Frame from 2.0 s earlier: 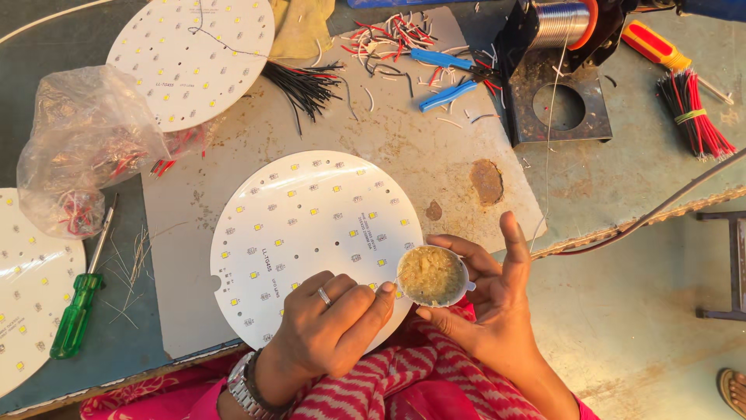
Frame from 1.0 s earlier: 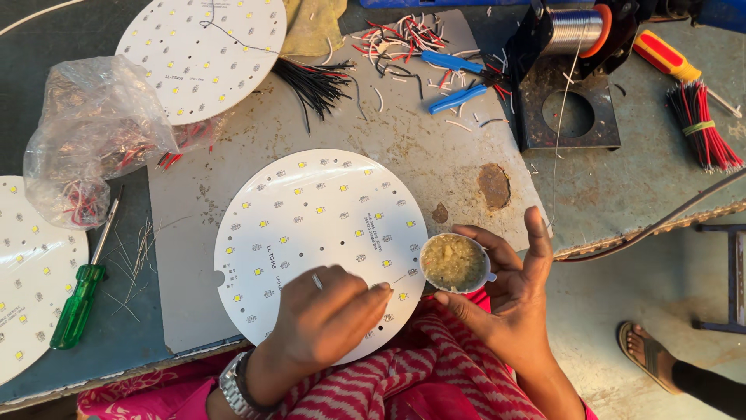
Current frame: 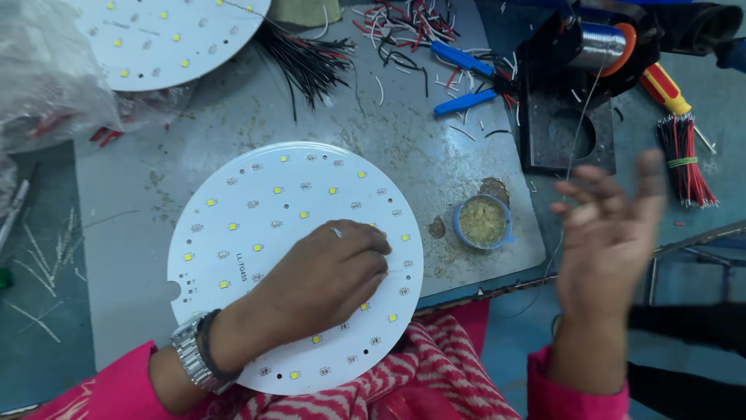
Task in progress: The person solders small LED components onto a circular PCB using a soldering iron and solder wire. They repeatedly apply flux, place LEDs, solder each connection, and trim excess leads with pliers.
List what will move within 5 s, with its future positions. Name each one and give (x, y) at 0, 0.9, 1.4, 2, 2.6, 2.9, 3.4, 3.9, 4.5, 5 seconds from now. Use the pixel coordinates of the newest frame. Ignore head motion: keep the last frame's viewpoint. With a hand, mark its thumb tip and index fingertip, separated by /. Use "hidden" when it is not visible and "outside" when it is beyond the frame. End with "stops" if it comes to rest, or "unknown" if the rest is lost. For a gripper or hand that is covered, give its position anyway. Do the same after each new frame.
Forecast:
blue soldering iron: (734, 55) (734, 55) outside (668, 245) (617, 159) (474, 57) (452, 62) (452, 56) (508, 91) (489, 71)
short thin wire piece: (395, 272) (413, 266) (404, 264) (404, 276) hidden hidden hidden hidden hidden hidden
left hand: (379, 280)/(377, 268) (399, 275)/(391, 273) (391, 274)/(385, 270) (390, 284)/(386, 274) (400, 265)/(392, 259) (400, 262)/(387, 258) (402, 263)/(394, 258) (396, 264)/(392, 262) (398, 269)/(385, 270) (395, 267)/(381, 270)
right hand: (587, 210)/(642, 159) (720, 57)/(743, 68) outside (688, 241)/(654, 243) (640, 150)/(609, 145) (487, 42)/(488, 56) (478, 35)/(480, 45) (476, 30)/(482, 47) (574, 54)/(559, 72) (505, 47)/(500, 68)

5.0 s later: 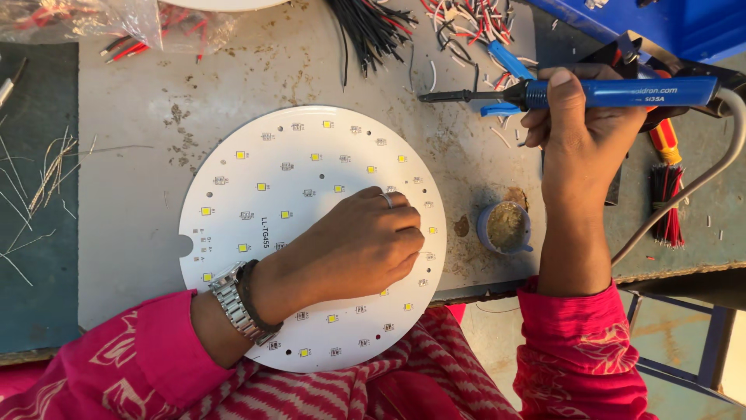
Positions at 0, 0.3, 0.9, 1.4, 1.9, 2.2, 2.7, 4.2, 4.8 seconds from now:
blue soldering iron: (583, 93) (585, 98) (650, 304) (638, 312) (615, 332) (608, 334) (601, 334) (594, 340) (592, 334)
left hand: (409, 256)/(395, 257) (412, 257)/(397, 257) (400, 248)/(400, 243) (395, 237)/(392, 230) (405, 267)/(409, 257) (410, 266)/(409, 256) (406, 268)/(405, 262) stops
right hand: (565, 69)/(550, 86) (573, 75)/(556, 91) (660, 307)/(630, 303) (644, 317)/(620, 313) (602, 316)/(591, 314) (584, 314)/(579, 308) (573, 312)/(571, 307) (555, 316)/(561, 307) (546, 302)/(549, 300)

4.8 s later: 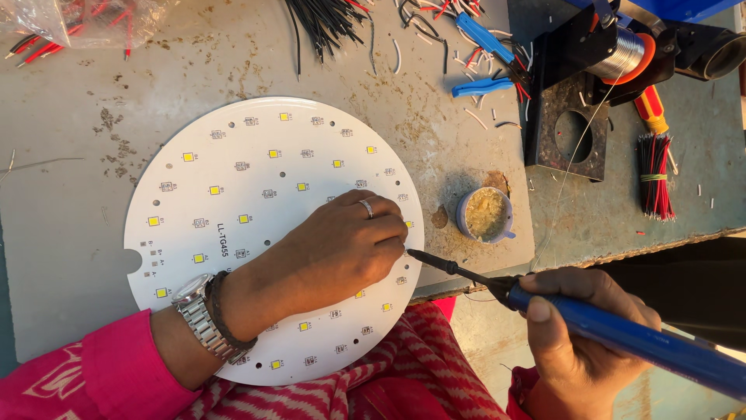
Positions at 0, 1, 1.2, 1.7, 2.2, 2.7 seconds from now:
blue soldering iron: (580, 321) outside outside outside stops
blue-handled cutting pliers: (490, 63) (490, 63) (490, 63) (490, 63) (615, 24) (508, 264)
short thin wire piece: (407, 250) (400, 254) (400, 253) (407, 252) (409, 250) (425, 257)
left hand: (381, 263)/(384, 260) (378, 268)/(380, 263) (379, 264)/(381, 260) (381, 263)/(387, 256) (384, 266)/(387, 258) (395, 272)/(393, 269)
right hand: (533, 289)/(537, 285) outside outside (462, 124)/(497, 29) (637, 30)/outside (644, 319)/(570, 226)

